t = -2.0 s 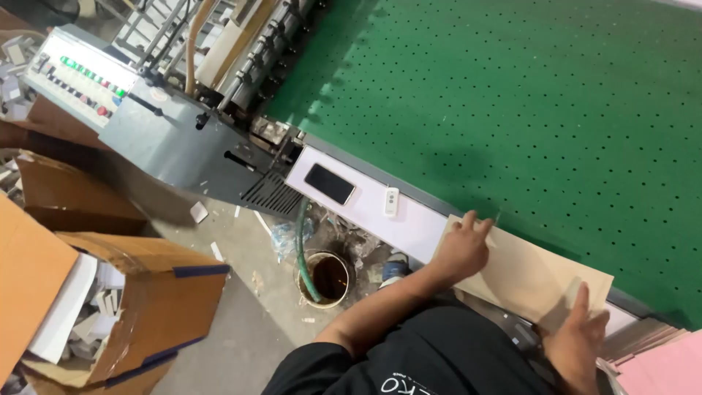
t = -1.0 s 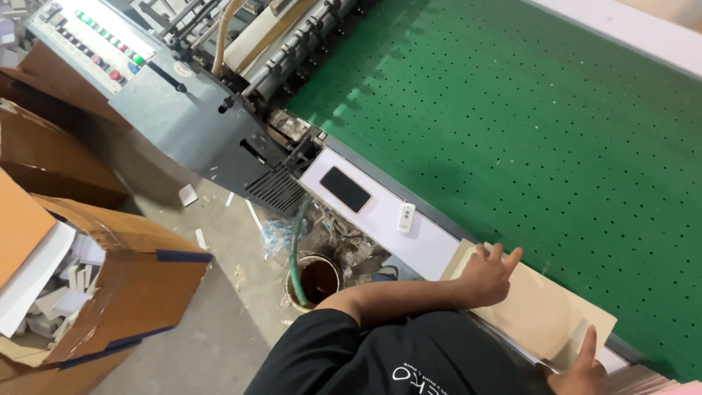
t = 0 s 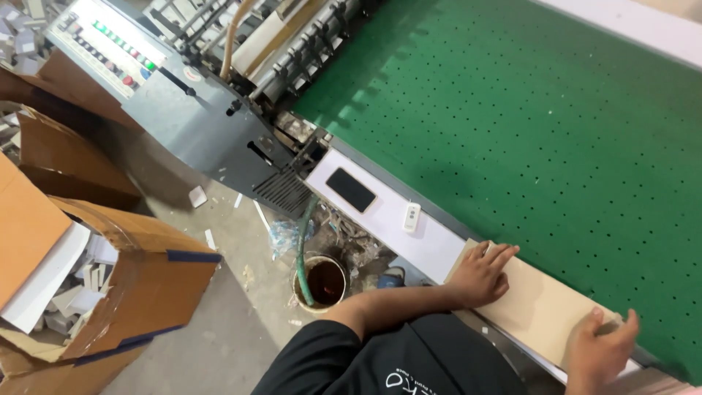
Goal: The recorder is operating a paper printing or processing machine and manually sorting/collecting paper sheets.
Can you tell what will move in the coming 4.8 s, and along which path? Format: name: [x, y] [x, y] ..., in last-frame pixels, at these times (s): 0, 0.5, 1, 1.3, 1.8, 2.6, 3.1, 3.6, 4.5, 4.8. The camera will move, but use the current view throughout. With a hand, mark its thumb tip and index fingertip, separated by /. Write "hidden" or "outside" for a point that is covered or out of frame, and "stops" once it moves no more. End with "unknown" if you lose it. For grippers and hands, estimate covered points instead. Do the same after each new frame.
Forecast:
tan cardboard sheet: [537, 305] [531, 306] [531, 305] [522, 306] [518, 304] [529, 309] [531, 310] [535, 303] [503, 301] [503, 301]
left hand: [502, 277]/[514, 245] [500, 278]/[510, 246] [453, 276]/[445, 280] [448, 316]/[444, 322] [450, 330]/[448, 328] [447, 260]/[438, 252] [493, 274]/[468, 240] [493, 276]/[495, 258] [484, 312]/[499, 281] [499, 329]/[515, 300]
right hand: [595, 313]/[633, 316] [602, 329]/[612, 331] [589, 318]/[601, 326] [584, 322]/[603, 323] [575, 316]/[595, 322] [583, 325]/[610, 325] [589, 321]/[625, 323] [584, 337]/[628, 352] [574, 321]/[609, 306] [528, 290]/[546, 270]

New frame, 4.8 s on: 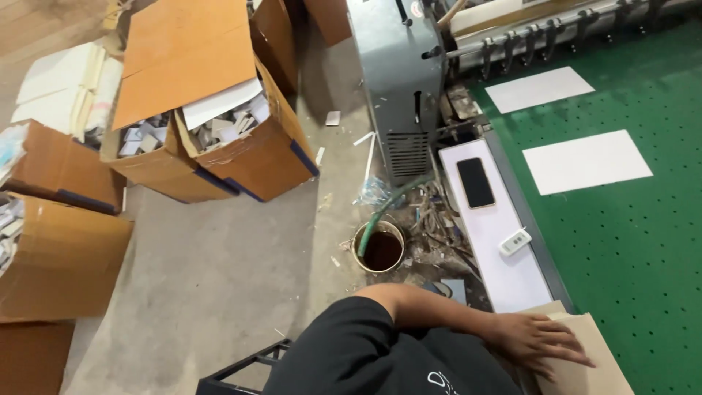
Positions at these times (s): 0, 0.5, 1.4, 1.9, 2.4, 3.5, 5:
left hand: [551, 379]/[587, 363] [552, 324]/[573, 289] [549, 323]/[570, 293] [553, 325]/[574, 298] [557, 325]/[578, 302] [577, 311]/[597, 294] outside
right hand: [607, 362]/[644, 354] [643, 388]/[669, 387] outside/[636, 390] outside outside [628, 387]/outside outside

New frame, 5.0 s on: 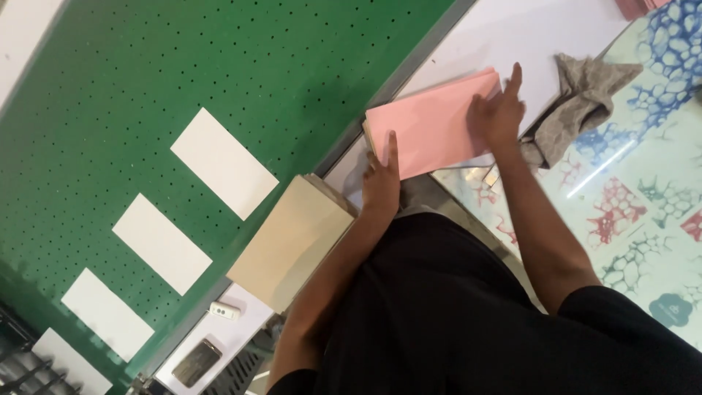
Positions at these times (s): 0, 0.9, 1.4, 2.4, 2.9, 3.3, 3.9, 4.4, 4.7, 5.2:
pink sheet with white back: [224, 163] [224, 163] [274, 101] [315, 173] [310, 197] [304, 206] [298, 219] [293, 222] [291, 221] [442, 123]
tan cardboard sheet: [292, 242] [292, 242] [292, 242] [292, 242] [292, 242] [292, 242] [292, 242] [276, 236] [279, 229] [446, 122]
left hand: [395, 187]/[388, 137] [310, 223]/[276, 212] [281, 275]/[251, 279] [258, 285]/[255, 285] [261, 298]/[255, 298] [260, 291]/[252, 292] [259, 293]/[247, 296] [264, 282]/[237, 265] [279, 274]/[244, 270] [268, 272]/[238, 269]
right hand: [470, 101]/[509, 68] [380, 124]/[385, 85] [283, 141]/[268, 140] [311, 195]/[316, 187] [321, 205]/[329, 195] [325, 198]/[333, 185] [324, 207]/[324, 189] [294, 228]/[278, 184] [315, 185]/[315, 142] [496, 94]/[531, 68]

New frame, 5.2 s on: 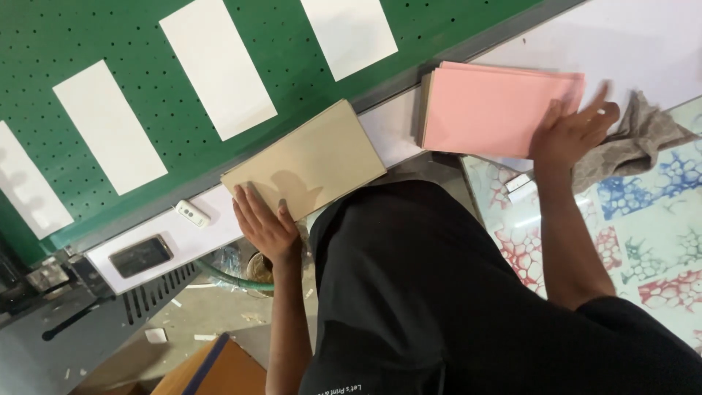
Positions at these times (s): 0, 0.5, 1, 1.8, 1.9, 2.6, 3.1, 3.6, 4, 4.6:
pink sheet with white back: [218, 66] [218, 66] [197, 108] [297, 150] [284, 164] [286, 177] [281, 172] [283, 173] [276, 179] [298, 162]
tan cardboard sheet: [305, 165] [305, 165] [305, 165] [305, 165] [305, 165] [305, 165] [305, 165] [305, 165] [289, 169] [305, 157]
left hand: [277, 202]/[246, 188] [274, 218]/[242, 204] [272, 225]/[238, 217] [255, 187]/[255, 182] [255, 191]/[249, 203] [259, 201]/[244, 201] [257, 196]/[244, 196] [258, 196]/[244, 196] [268, 195]/[245, 169] [288, 182]/[243, 171]
right hand: [568, 101]/[617, 88] [311, 81]/[273, 60] [258, 80]/[247, 80] [375, 99]/[375, 87] [357, 135]/[362, 127] [362, 147]/[372, 140] [361, 147]/[374, 138] [359, 149]/[372, 139] [313, 171]/[298, 127] [361, 107]/[389, 57]

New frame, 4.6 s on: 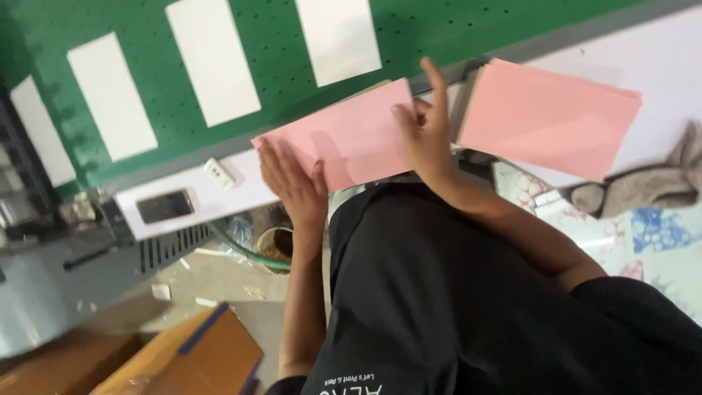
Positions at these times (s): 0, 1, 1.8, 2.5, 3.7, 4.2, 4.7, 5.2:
pink sheet with white back: [342, 136] [532, 125] stops
pink sheet with white back: [214, 60] [214, 60] [202, 101] [371, 104] [312, 151] [309, 152] [309, 154] [328, 153]
tan cardboard sheet: hidden [341, 167] [341, 167] [341, 167] [341, 167] [341, 167] [324, 146] [334, 149]
left hand: [319, 160]/[278, 140] [300, 170]/[274, 160] [260, 125]/[257, 115] [309, 150]/[313, 151] [276, 179]/[265, 176] [276, 178]/[265, 176] [293, 170]/[290, 142] [321, 169]/[280, 148]
right hand: [407, 96]/[446, 49] [301, 87]/[268, 61] [269, 101]/[289, 92] [448, 97]/[453, 89] [390, 134]/[403, 128] [387, 137]/[401, 131] [334, 157]/[334, 110] [381, 132]/[411, 86]

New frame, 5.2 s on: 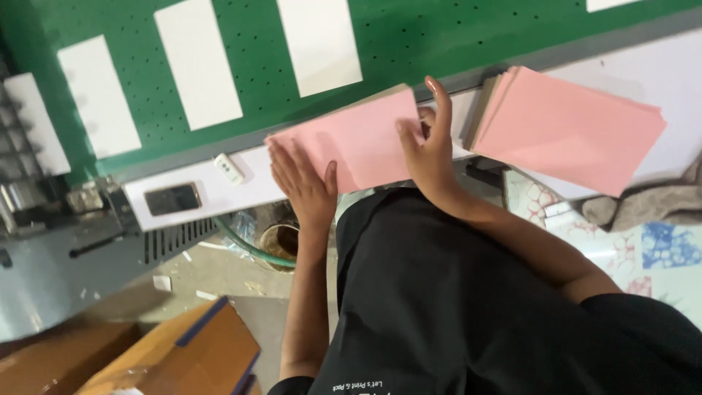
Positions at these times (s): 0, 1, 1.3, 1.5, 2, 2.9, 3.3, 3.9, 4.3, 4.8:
pink sheet with white back: [349, 140] [536, 153] [536, 153] [536, 153] [536, 153] [536, 153] [536, 153] [536, 153] hidden hidden
pink sheet with white back: [320, 46] [320, 46] [311, 43] [268, 104] [330, 132] [325, 144] [317, 144] [340, 138] [564, 131] [553, 140]
tan cardboard sheet: hidden [331, 171] [331, 171] [331, 171] [331, 171] [331, 171] [319, 143] [342, 138] [560, 132] hidden
left hand: [333, 160]/[294, 137] [314, 157]/[291, 145] [317, 151]/[297, 136] [320, 111]/[305, 94] [288, 165]/[282, 166] [288, 176]/[279, 171] [291, 172]/[254, 161] [337, 157]/[293, 135] [322, 141]/[289, 124] [314, 154]/[286, 141]
right hand: [398, 125]/[431, 80] [406, 75]/[369, 63] [385, 44]/[377, 43] [389, 75]/[406, 79] [411, 117]/[417, 111] [401, 136]/[412, 125] [368, 144]/[372, 98] [407, 113]/[449, 61] [625, 137]/[691, 128] [426, 72]/[397, 43]

